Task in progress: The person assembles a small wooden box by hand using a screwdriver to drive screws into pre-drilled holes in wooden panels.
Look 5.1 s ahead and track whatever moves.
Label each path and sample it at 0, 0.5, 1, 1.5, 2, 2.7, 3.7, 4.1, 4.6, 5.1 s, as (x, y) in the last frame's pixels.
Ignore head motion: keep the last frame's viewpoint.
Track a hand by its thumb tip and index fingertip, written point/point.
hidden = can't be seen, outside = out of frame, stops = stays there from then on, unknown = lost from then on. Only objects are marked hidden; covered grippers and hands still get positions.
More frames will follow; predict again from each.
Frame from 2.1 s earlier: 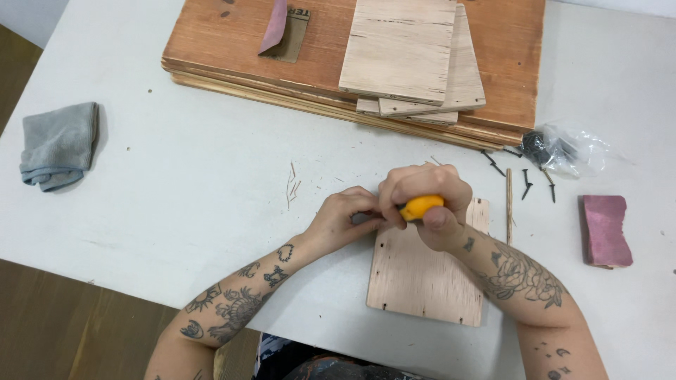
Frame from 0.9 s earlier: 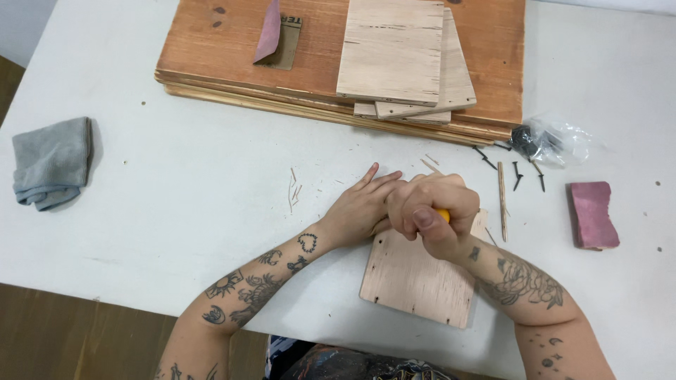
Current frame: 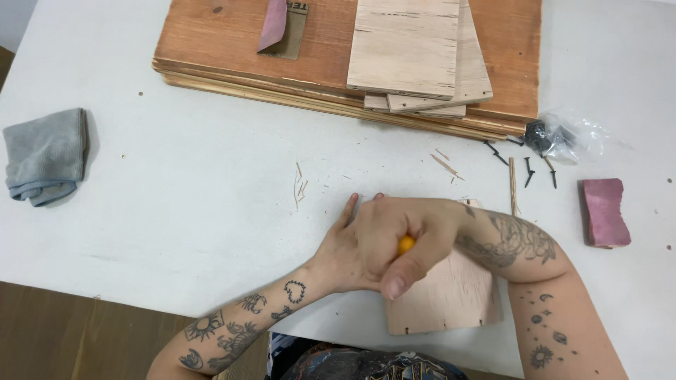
yellow and black screwdriver: (406, 245) (473, 286) (439, 255) (440, 235) (448, 222) (429, 253) (424, 257) (431, 234) (433, 257) (434, 283)
pre-drilled plywood panel: (438, 268) (440, 266) (437, 266) (443, 250) (441, 253) stops
left hand: (406, 288)/(415, 219) (400, 275)/(404, 213) (391, 249)/(403, 199) (406, 259)/(420, 187) (409, 270)/(414, 192) (400, 242)/(416, 190) (401, 258)/(413, 194) (407, 268)/(415, 198) (412, 275)/(416, 202) (399, 258)/(413, 201)
right hand: (386, 295)/(416, 270) (493, 358)/(493, 300) (441, 317)/(448, 261) (463, 287)/(458, 246) (406, 239)/(436, 256) (458, 309)/(444, 265) (441, 322)/(452, 276) (406, 270)/(431, 266) (398, 248)/(396, 276) (424, 352)/(450, 292)

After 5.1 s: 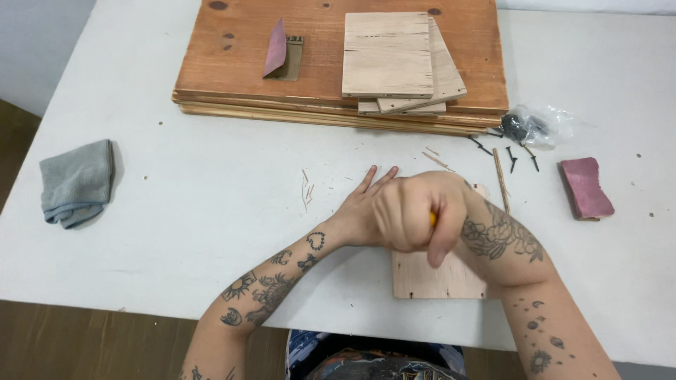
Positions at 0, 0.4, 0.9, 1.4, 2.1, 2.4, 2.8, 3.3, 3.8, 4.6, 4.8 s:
yellow and black screwdriver: (431, 218) (419, 197) (424, 194) (451, 205) (548, 214) (591, 289) (629, 286) (512, 261) (505, 252) (537, 305) (532, 303)
pre-drilled plywood panel: (441, 242) (444, 239) (446, 240) (444, 239) (447, 241) (416, 209) (425, 196) (438, 203) (448, 214) (456, 199) (455, 199)
black screw: hidden (398, 214) hidden hidden (404, 209) (382, 188) (376, 232) (403, 249) (428, 270) (448, 249) (442, 249)
left hand: (404, 247)/(411, 194) (416, 252)/(414, 186) (418, 253)/(416, 190) (419, 254)/(416, 186) (412, 212)/(433, 203) (384, 180)/(411, 163) (379, 209)/(371, 209) (402, 231)/(384, 223) (442, 235)/(434, 263) (490, 234)/(456, 241) (482, 237)/(450, 243)
right hand: (429, 271)/(445, 228) (434, 146)/(445, 190) (418, 230)/(441, 218) (421, 192)/(430, 229) (633, 215)/(619, 214) (585, 323)/(617, 346) outside (531, 291)/(530, 270) (506, 278)/(510, 250) (549, 319)/(554, 303) (539, 316)/(548, 301)

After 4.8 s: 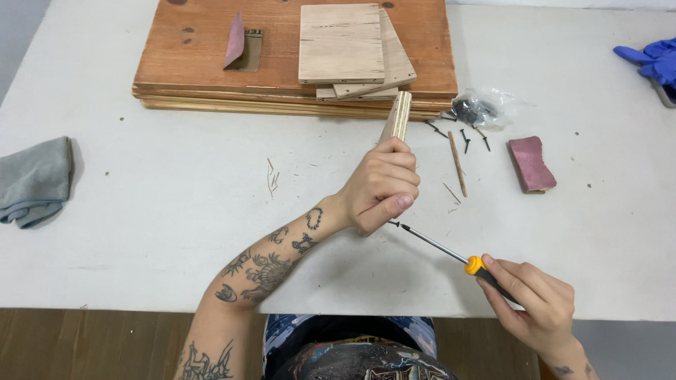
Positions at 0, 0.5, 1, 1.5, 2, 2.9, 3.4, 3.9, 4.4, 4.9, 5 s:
yellow and black screwdriver: (474, 265) (464, 263) (466, 262) (465, 252) (472, 252) (473, 247) (477, 254) (474, 241) (479, 248) (485, 244) (487, 243)
pre-drilled plywood panel: (388, 164) (387, 163) (385, 162) (384, 163) (386, 165) (375, 163) (374, 171) (370, 164) (381, 165) stops
left hand: (410, 194)/(388, 206) (408, 196)/(385, 204) (401, 193)/(382, 206) (397, 189)/(383, 211) (399, 192)/(389, 208) (389, 194)/(378, 194) (390, 205)/(382, 206) (381, 194)/(374, 198) (401, 199)/(393, 198) stops
right hand: (482, 276)/(487, 260) (473, 272)/(475, 257) (472, 270)/(477, 255) (462, 261)/(481, 245) (467, 261)/(488, 248) (471, 254)/(491, 239) (486, 257)/(482, 276) (469, 250)/(492, 232) (480, 258)/(486, 263) (496, 246)/(501, 234) (497, 237)/(503, 229)

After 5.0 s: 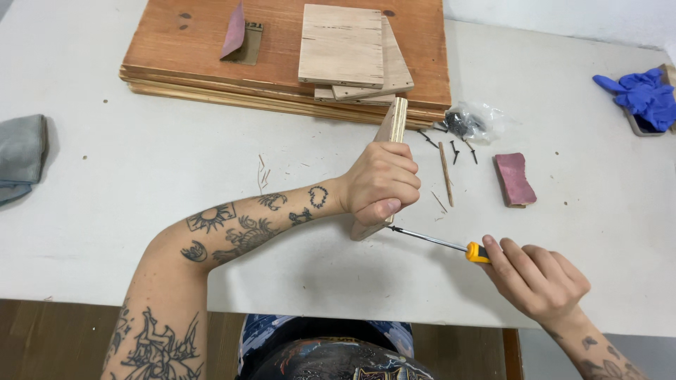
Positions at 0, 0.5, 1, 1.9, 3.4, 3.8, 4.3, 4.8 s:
yellow and black screwdriver: (473, 252) (465, 255) (467, 246) (403, 200) (385, 207) (381, 188) (384, 197) (370, 182)
pre-drilled plywood panel: (382, 167) (380, 165) (331, 169) (377, 181) (375, 180) (379, 183) (379, 184) (379, 176)
black screw: (392, 227) (391, 227) (334, 216) (361, 219) (346, 214) (340, 216) (345, 216) (354, 209)
left hand: (400, 201)/(389, 199) (401, 198)/(387, 199) (323, 179)/(305, 111) (355, 215)/(377, 191) (375, 229)/(380, 162) (374, 233)/(378, 170) (377, 233)/(378, 161) (387, 222)/(373, 169)
right hand: (483, 247)/(490, 239) (468, 272)/(467, 254) (480, 265)/(494, 255) (454, 173)/(420, 177) (411, 212)/(418, 225) (410, 211)/(422, 193) (403, 216)/(426, 203) (389, 160)/(408, 160)

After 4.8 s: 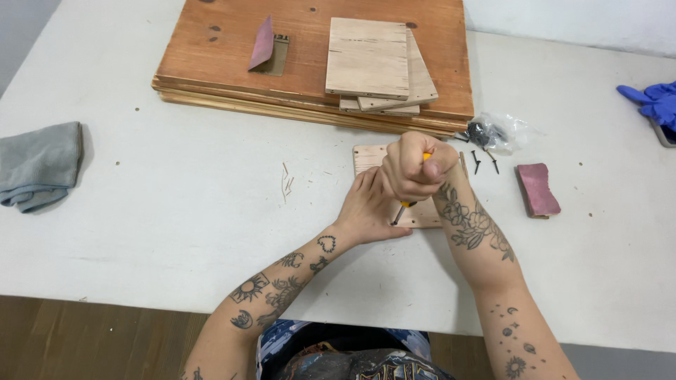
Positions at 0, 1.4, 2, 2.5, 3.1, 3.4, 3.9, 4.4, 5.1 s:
yellow and black screwdriver: (410, 197) (438, 210) (426, 217) (420, 198) (431, 216) (438, 210) (427, 211) (435, 212) (429, 220)
left hand: (412, 233)/(397, 180) (409, 231)/(404, 164) (407, 232)/(404, 167) (409, 231)/(402, 181) stops
right hand: (432, 177)/(446, 176) (463, 221)/(467, 226) (465, 188)/(448, 219) (461, 179)/(457, 195) (479, 190)/(460, 218) (468, 257)/(478, 219) (468, 185)/(464, 222) (490, 251)/(486, 223) (483, 187)/(460, 225)

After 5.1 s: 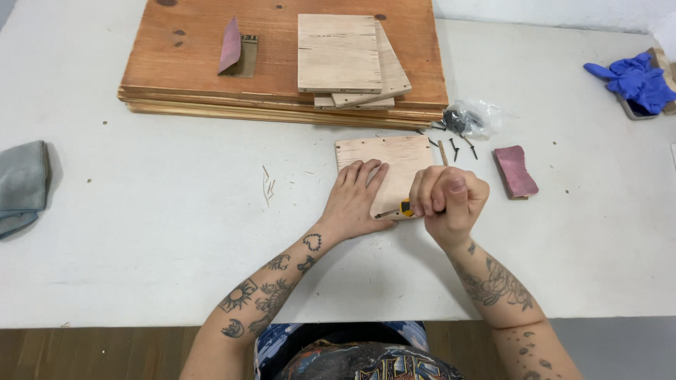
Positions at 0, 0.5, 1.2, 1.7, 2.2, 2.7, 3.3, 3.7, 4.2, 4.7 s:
yellow and black screwdriver: (410, 209) (415, 203) (423, 194) (426, 193) (425, 186) (416, 195) (412, 211) (421, 210) (403, 203) (404, 198)
right hand: (459, 172)/(441, 212) (468, 269)/(455, 235) (498, 185)/(487, 190) (482, 207)/(469, 193) (469, 196)/(459, 192) (435, 189)/(442, 201) (453, 186)/(430, 208) (478, 258)/(477, 230) (451, 182)/(446, 208) (445, 152)/(436, 192)

